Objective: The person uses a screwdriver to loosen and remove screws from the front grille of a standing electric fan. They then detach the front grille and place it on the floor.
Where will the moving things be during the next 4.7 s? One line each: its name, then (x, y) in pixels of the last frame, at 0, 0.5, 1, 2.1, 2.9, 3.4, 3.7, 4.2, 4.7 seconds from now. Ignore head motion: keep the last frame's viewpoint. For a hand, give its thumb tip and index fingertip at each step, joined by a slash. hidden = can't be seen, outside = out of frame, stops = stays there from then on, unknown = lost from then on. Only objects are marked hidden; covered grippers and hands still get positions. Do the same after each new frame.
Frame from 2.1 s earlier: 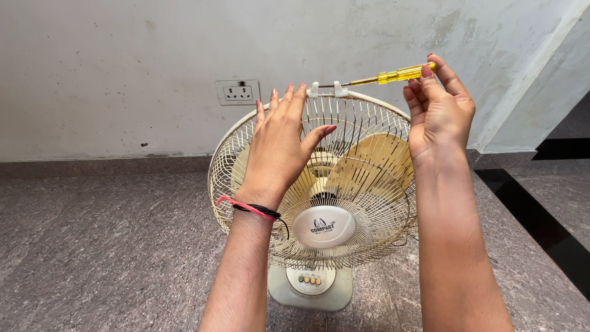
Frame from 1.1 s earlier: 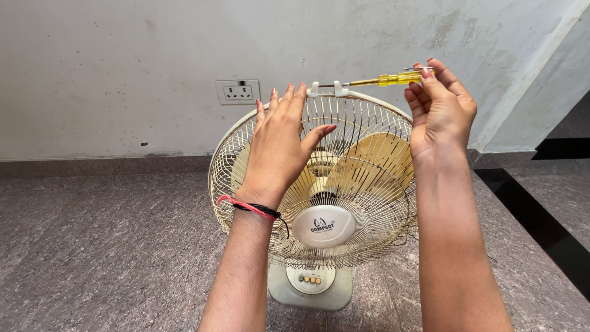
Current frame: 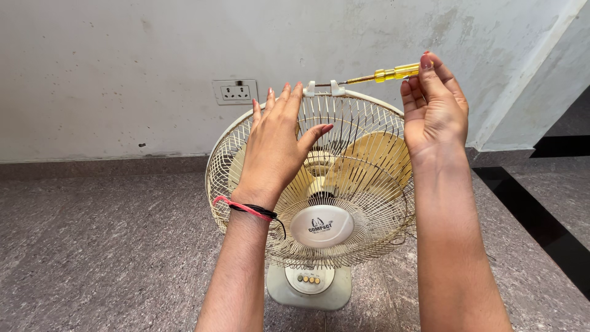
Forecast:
right hand: (426, 59)/(428, 57) (422, 61)/(424, 55) (423, 62)/(421, 57) (411, 60)/(411, 62) (418, 57)/(418, 59) (418, 64)/(423, 56) (415, 62)/(419, 56) (421, 65)/(414, 54) (418, 58)/(414, 58)

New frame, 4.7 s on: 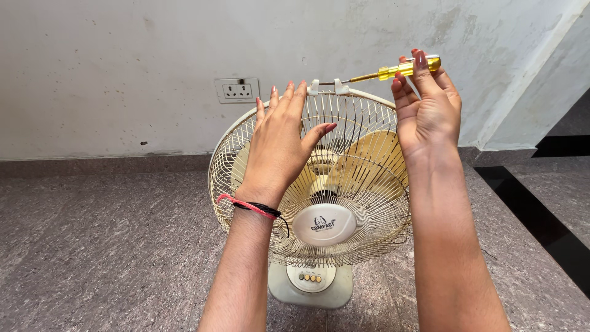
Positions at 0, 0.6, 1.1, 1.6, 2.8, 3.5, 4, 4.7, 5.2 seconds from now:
right hand: (421, 56)/(417, 56) (421, 60)/(419, 52) (416, 57)/(415, 55) (420, 55)/(418, 57) (425, 58)/(418, 58) (423, 62)/(419, 57) (428, 57)/(418, 56) (425, 70)/(416, 60) (423, 55)/(417, 56)

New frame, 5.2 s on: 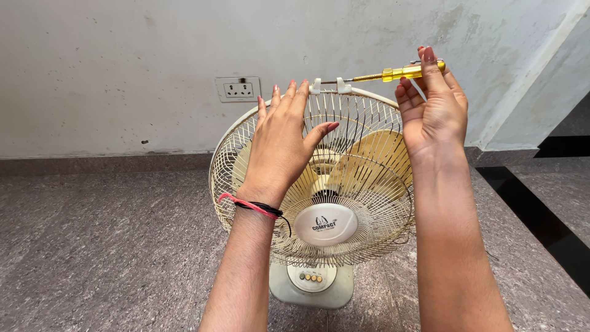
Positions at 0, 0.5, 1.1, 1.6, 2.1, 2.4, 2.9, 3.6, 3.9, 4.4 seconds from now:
yellow-handled screwdriver: (395, 73) (394, 71) (395, 73) (398, 72) (398, 69) (397, 68) (396, 62) (378, 77) (382, 79) (393, 80)
left hand: (337, 126)/(301, 80) (336, 126)/(301, 81) (337, 126)/(301, 81) (335, 127)/(301, 82) (334, 129)/(299, 83) (335, 129)/(300, 81) (337, 129)/(302, 80) (350, 143)/(317, 83) (351, 147)/(318, 84) (355, 156)/(323, 87)
right hand: (427, 53)/(421, 55) (425, 60)/(428, 53) (418, 59)/(416, 57) (423, 59)/(420, 56) (419, 50)/(419, 51) (416, 49)/(417, 50) (383, 54)/(388, 52) (379, 80)/(369, 62) (386, 86)/(376, 67) (398, 87)/(389, 69)

